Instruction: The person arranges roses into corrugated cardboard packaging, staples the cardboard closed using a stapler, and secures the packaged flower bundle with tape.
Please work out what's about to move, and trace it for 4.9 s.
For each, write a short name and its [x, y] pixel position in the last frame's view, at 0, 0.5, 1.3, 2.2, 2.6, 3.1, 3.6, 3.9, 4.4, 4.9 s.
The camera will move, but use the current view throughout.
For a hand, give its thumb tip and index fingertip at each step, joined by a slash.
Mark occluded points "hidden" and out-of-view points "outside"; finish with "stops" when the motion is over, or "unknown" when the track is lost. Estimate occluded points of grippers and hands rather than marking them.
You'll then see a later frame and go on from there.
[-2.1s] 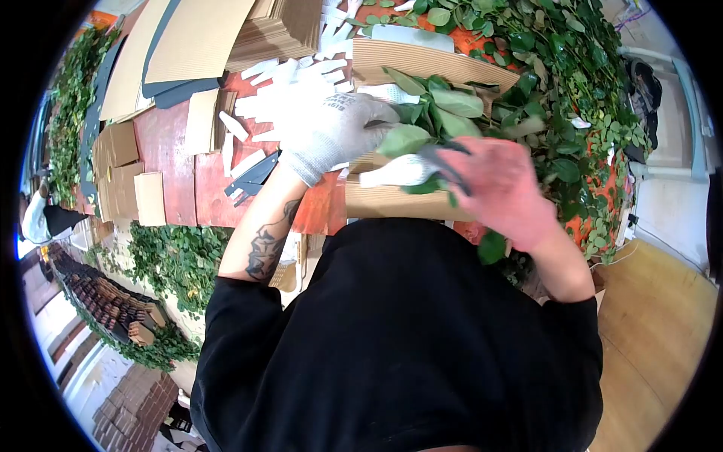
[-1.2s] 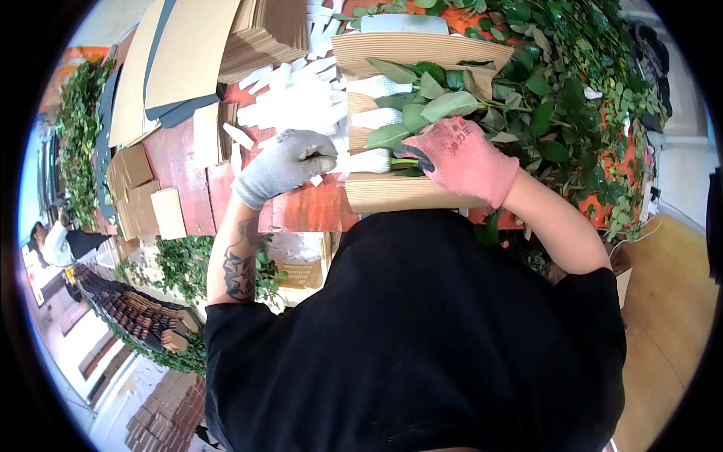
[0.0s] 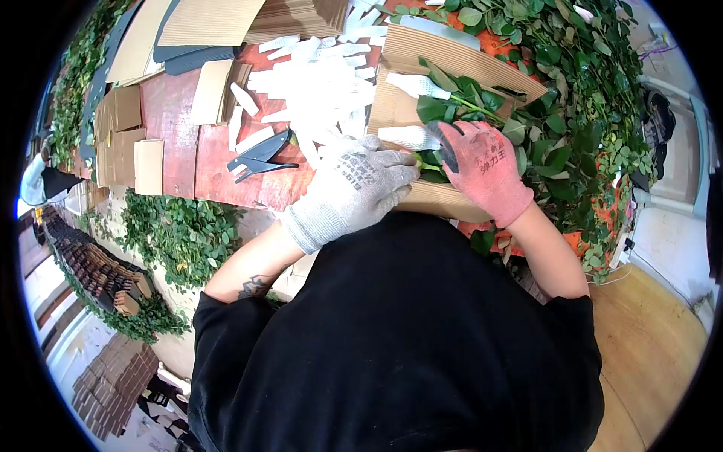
corrugated cardboard wrapper: [395, 111] [395, 111] [395, 111] [395, 111] [395, 111] [395, 111] [395, 111] [395, 111] [415, 93] [414, 91]
pink rose: [443, 140] [437, 143] hidden [411, 141] stops
pink rose: [458, 98] [458, 98] [443, 126] [434, 127] [424, 127] [411, 112] [411, 120] stops
white mesh bud sleeve: [418, 86] [418, 86] [421, 118] [406, 118] [392, 118] hidden hidden hidden hidden hidden
left hand: [405, 189]/[413, 170] [380, 138]/[378, 128] [422, 198]/[426, 153] [381, 116]/[381, 109] [364, 115]/[362, 110] [303, 113]/[305, 86] [428, 200]/[428, 155] [375, 110]/[384, 89] [381, 116]/[385, 86] [384, 159]/[391, 98]
right hand: [449, 160]/[439, 127] [453, 152]/[440, 131] [457, 138]/[445, 110] [453, 138]/[443, 123] [450, 139]/[433, 119] [452, 131]/[438, 117] [460, 132]/[440, 112] [459, 135]/[439, 115] [461, 138]/[440, 119] [461, 141]/[447, 119]

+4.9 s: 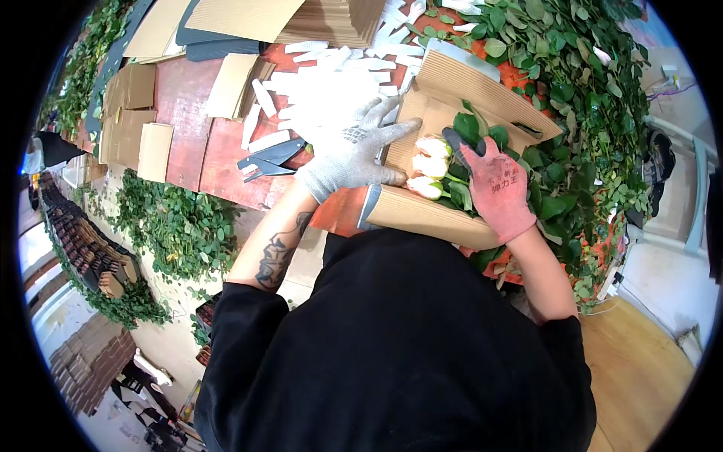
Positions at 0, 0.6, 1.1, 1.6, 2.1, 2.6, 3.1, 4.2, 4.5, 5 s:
left hand: [401, 179]/[416, 120] [389, 170]/[389, 109] [402, 171]/[422, 112] [406, 176]/[422, 111] [408, 162]/[424, 109] [446, 216]/[454, 178] [457, 217]/[461, 161] [455, 220]/[461, 166] [457, 217]/[458, 168] [455, 217]/[451, 166]
right hand: [476, 171]/[465, 148] [479, 176]/[467, 147] [478, 178]/[466, 146] [478, 166]/[469, 147] [473, 163]/[456, 146] [473, 170]/[453, 148] [554, 57]/[556, 42] unknown

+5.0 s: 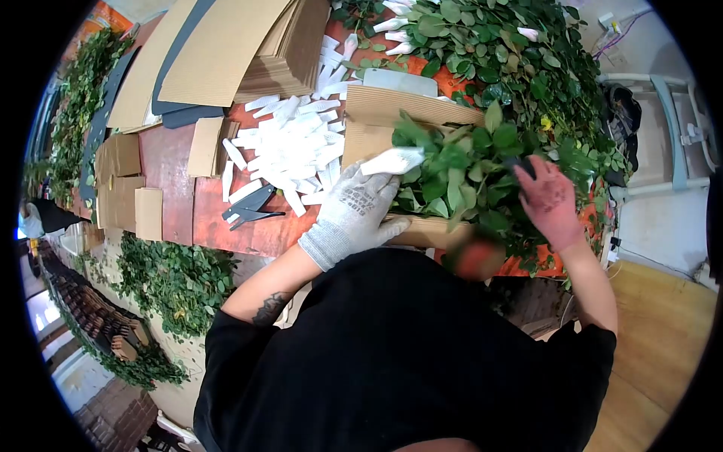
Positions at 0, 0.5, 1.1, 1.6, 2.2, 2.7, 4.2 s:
pink rose: [441, 160] [413, 151] [405, 149] [384, 148] [386, 146] [385, 146] hidden
white mesh bud sleeve: [393, 162] [386, 151] [383, 147] hidden hidden hidden hidden
left hand: [404, 221]/[391, 177] [403, 221]/[395, 177] [366, 151]/[366, 135] [354, 161]/[343, 131] [369, 150]/[367, 141] [354, 144]/[354, 134] [402, 200]/[398, 151]
right hand: [534, 195]/[526, 164] [421, 165]/[411, 136] [415, 160]/[404, 143] [414, 159]/[404, 143] [414, 158]/[407, 145] [415, 156]/[410, 146] [547, 39]/[543, 29]

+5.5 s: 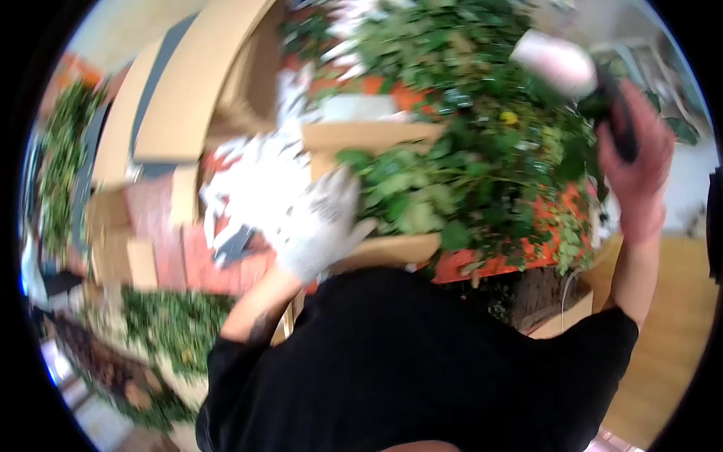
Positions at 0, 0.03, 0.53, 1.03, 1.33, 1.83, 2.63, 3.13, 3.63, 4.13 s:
pink rose: [599, 90] [549, 108] [369, 160] [363, 164] [362, 163] [342, 163] hidden hidden [334, 164] [334, 164]
white mesh bud sleeve: [554, 62] [499, 102] [345, 161] [339, 164] [341, 164] hidden hidden hidden hidden hidden
left hand: [367, 227]/[351, 181] [367, 227]/[351, 182] [364, 229]/[347, 194] [313, 173]/[318, 159] [320, 171]/[320, 167] [247, 193]/[249, 178] [347, 186]/[353, 169] [347, 182]/[351, 166] [274, 200]/[274, 186] [195, 207]/[162, 203]
right hand: [603, 118]/[602, 84] [568, 137]/[553, 101] [391, 175]/[370, 156] [383, 174]/[368, 168] [380, 168]/[373, 159] [379, 174]/[367, 169] [418, 198]/[422, 162] [435, 182]/[437, 165] [441, 263]/[446, 214] [396, 289]/[386, 245]

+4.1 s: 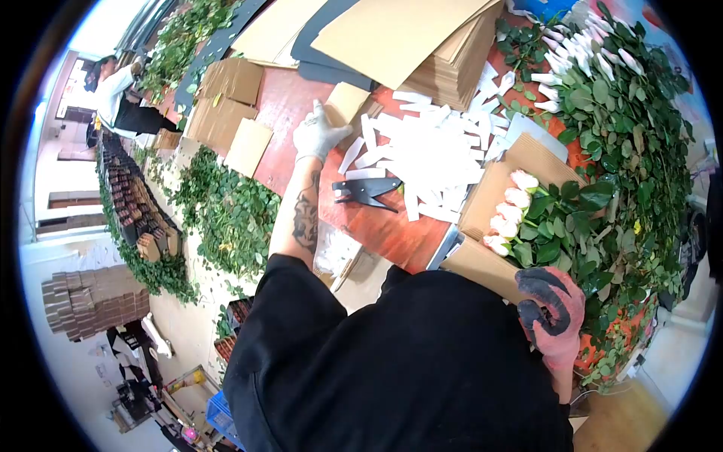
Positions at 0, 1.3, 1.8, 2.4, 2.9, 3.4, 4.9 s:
corrugated cardboard wrapper: [488, 203] [488, 203] [502, 281] [506, 285] [527, 255] [530, 244] [507, 217]
black plier stapler: [367, 191] [367, 191] [367, 191] [367, 191] [367, 191] [367, 191] [351, 194]
small cardboard piece: [345, 104] [525, 217] [521, 222] [519, 236] hidden hidden hidden
left hand: [351, 126]/[314, 101] [510, 249]/[523, 229] [506, 243]/[514, 224] [507, 250]/[546, 207] [517, 230]/[532, 212] [543, 204]/[531, 191] [407, 198]/[416, 175]
right hand: [528, 320]/[547, 280] [544, 227]/[544, 236] [561, 219]/[561, 207] [512, 346]/[520, 325] [568, 311]/[559, 276] [553, 246]/[585, 233] [528, 196]/[540, 197]

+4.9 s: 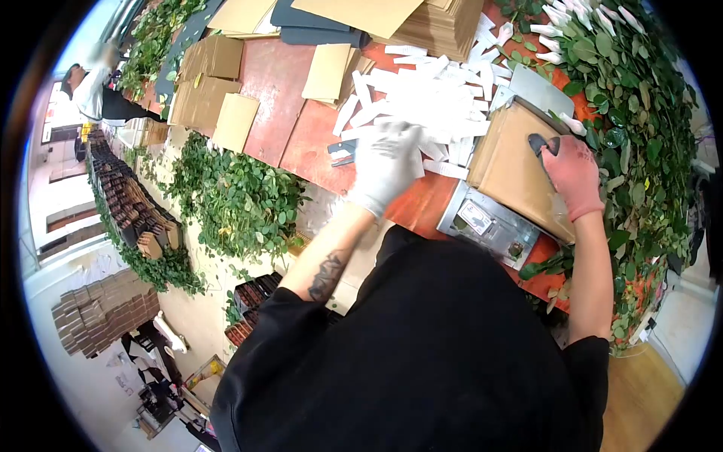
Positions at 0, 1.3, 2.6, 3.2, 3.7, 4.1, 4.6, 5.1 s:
corrugated cardboard wrapper: [522, 167] [544, 181] [582, 173] [530, 167] [531, 172] [529, 169] [532, 171] [555, 168]
black plier stapler: [348, 153] [456, 155] [451, 132] [412, 67] [464, 71] [429, 83] [425, 154] [439, 181]
left hand: [411, 152]/[419, 127] [452, 192]/[448, 140] [387, 98]/[428, 104] [444, 78]/[411, 41] [480, 85]/[469, 50] [443, 101]/[413, 51] [433, 167]/[416, 120] [477, 221]/[448, 157]
right hand: [542, 146]/[553, 147] [536, 146]/[552, 127] [502, 162]/[521, 102] [553, 163]/[557, 137] [556, 158]/[563, 133] [557, 151]/[563, 131] [556, 145]/[562, 130] [542, 216]/[554, 163]

